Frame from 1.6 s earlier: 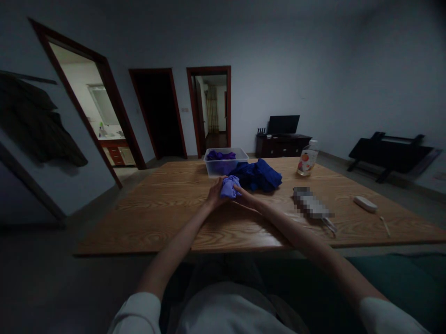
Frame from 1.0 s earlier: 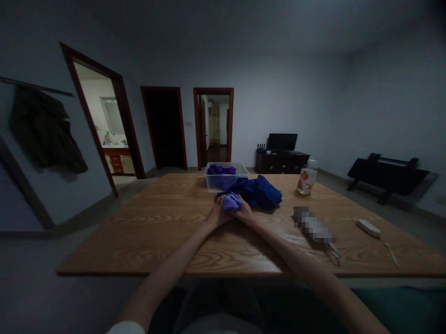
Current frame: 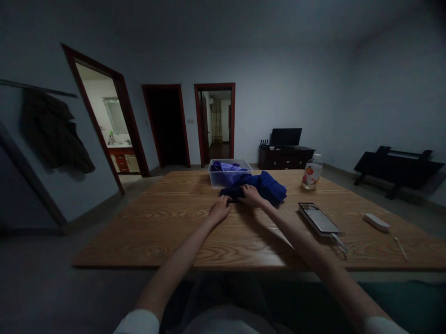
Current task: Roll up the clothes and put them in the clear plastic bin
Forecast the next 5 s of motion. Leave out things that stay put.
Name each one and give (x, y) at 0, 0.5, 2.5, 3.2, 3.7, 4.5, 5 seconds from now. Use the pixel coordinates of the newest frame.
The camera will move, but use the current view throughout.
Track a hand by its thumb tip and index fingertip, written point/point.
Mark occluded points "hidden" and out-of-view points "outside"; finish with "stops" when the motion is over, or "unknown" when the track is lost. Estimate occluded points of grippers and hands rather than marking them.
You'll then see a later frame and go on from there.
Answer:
dark navy printed garment: (233, 193) (234, 196) (238, 216) stops
left hand: (231, 204)/(231, 201) (230, 207)/(224, 191) (233, 195)/(232, 197) (232, 192)/(231, 190) (233, 192)/(233, 193) (234, 194)/(232, 195) (235, 196)/(232, 194)
right hand: (238, 197)/(239, 188) (240, 198)/(237, 198) (240, 190)/(239, 191) (237, 192)/(236, 190) (236, 194)/(234, 191) (236, 195)/(235, 194) (237, 194)/(235, 195)

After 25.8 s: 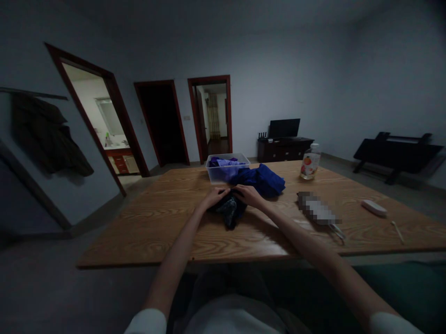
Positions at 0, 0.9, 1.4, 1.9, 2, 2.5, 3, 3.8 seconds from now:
dark navy printed garment: (229, 206) (232, 205) (234, 204) (242, 210) (242, 213) (238, 212) stops

